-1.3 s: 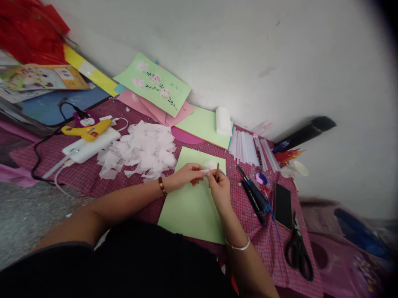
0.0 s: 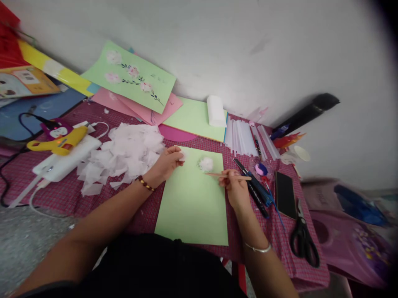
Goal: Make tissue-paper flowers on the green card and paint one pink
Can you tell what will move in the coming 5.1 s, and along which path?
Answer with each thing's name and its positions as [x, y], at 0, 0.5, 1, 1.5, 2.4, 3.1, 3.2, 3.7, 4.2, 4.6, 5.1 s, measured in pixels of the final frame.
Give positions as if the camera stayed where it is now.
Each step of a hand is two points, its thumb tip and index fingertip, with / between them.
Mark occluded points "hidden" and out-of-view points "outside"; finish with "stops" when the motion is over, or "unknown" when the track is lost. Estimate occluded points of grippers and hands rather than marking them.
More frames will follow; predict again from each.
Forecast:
wooden stick: [229, 176] [221, 175] [227, 178] [219, 176] [218, 181] [209, 188] [208, 189] [200, 186] [204, 184] [209, 188] [226, 178]
folded white tissue petal: [183, 156] [184, 158] [185, 159] [189, 163] [203, 164] [203, 163] [203, 163] hidden hidden hidden hidden
left hand: [185, 157]/[180, 155] [186, 158]/[182, 157] [187, 158]/[182, 158] [190, 162]/[189, 163] [197, 163]/[202, 163] [195, 163]/[201, 162] [194, 163]/[200, 161] [197, 166]/[198, 167] [198, 164]/[199, 167] [200, 164]/[202, 166] [196, 162]/[202, 164]
right hand: [231, 171]/[224, 173] [218, 177]/[213, 175] [225, 176]/[218, 176] [218, 175]/[213, 172] [217, 181]/[211, 178] [206, 182]/[201, 180] [205, 183]/[199, 182] [199, 182]/[198, 183] [206, 184]/[198, 179] [208, 189]/[200, 182] [224, 175]/[217, 174]

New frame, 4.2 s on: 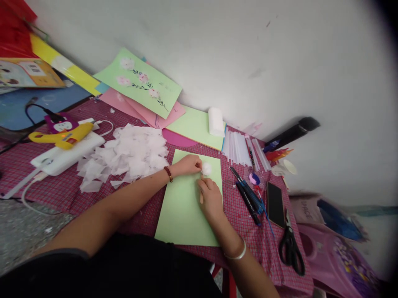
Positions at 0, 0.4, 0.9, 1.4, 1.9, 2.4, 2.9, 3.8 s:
wooden stick: [201, 189] [207, 192] [223, 184] [212, 187] [211, 190] [232, 182] [232, 181] [228, 179]
left hand: [197, 169]/[198, 172] [199, 169]/[200, 171] [195, 167]/[200, 169] [197, 169]/[199, 169] [201, 171]/[199, 170] [201, 166]/[201, 169] [207, 169]/[198, 169] [208, 179]/[215, 167]
right hand: [203, 189]/[196, 184] [206, 193]/[199, 186] [222, 181]/[215, 180] [211, 184]/[204, 181] [208, 187]/[201, 184] [231, 177]/[225, 178] [233, 175]/[226, 178] [225, 174]/[220, 177]

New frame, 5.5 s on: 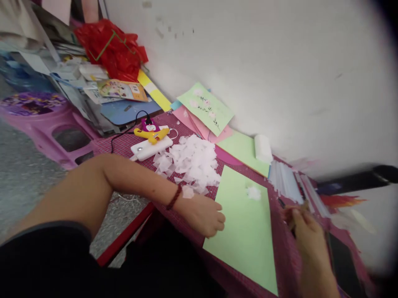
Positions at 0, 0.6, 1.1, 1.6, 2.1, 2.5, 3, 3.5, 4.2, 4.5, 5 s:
wooden stick: [294, 217] [215, 161] [242, 140] [247, 155] [251, 167] stops
small white tissue scrap: [188, 192] [202, 170] hidden hidden hidden hidden hidden hidden hidden hidden hidden
left hand: [208, 236]/[199, 234] [212, 230]/[205, 229] [208, 211]/[228, 218] [252, 284]/[257, 279] [249, 280]/[257, 279] [244, 282]/[257, 265] [238, 295]/[261, 277] [229, 260]/[253, 253] [241, 280]/[260, 269] stops
right hand: [286, 207]/[284, 208] [201, 169]/[205, 171] [239, 145]/[233, 145] [285, 192]/[279, 184] [276, 163]/[272, 157] [297, 218]/[290, 215] [270, 220]/[267, 217] [274, 227]/[267, 222] [276, 227]/[270, 223] [283, 227]/[284, 220] [257, 224]/[259, 237]

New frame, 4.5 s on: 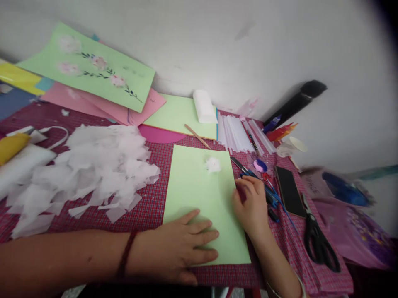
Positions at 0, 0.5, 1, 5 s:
left hand: [198, 287]/[218, 257] [199, 284]/[218, 257] [198, 280]/[217, 255] [211, 258]/[193, 253]
right hand: [237, 191]/[237, 183] [214, 200]/[219, 210] [245, 219]/[231, 205] unknown

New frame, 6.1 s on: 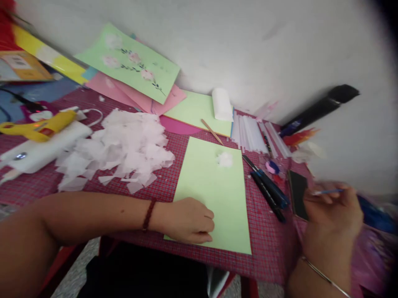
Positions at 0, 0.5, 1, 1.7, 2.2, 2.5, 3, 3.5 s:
blue paintbrush: [328, 191] [324, 192] [320, 190] [299, 181] [304, 179] [310, 180] [329, 183] [330, 180]
left hand: [210, 241]/[199, 234] [210, 239]/[200, 234] [210, 238]/[199, 235] [207, 233]/[202, 235] stops
right hand: [349, 190]/[348, 193] [342, 184]/[339, 189] [340, 183]/[335, 189] [328, 179]/[322, 182] [332, 181]/[326, 182] [340, 184]/[333, 183] [350, 189]/[349, 191] [355, 188]/[351, 188]

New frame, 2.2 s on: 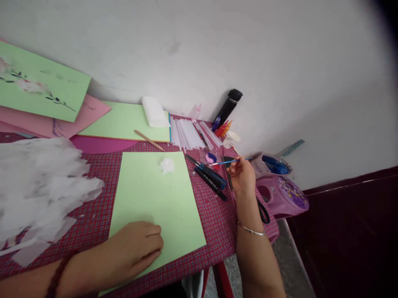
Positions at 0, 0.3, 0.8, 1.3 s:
blue paintbrush: [226, 162] [229, 162] [240, 160] [239, 158]
right hand: [240, 158]/[237, 159] [243, 158]/[240, 159] [250, 159]/[249, 161] [251, 158]/[249, 159]

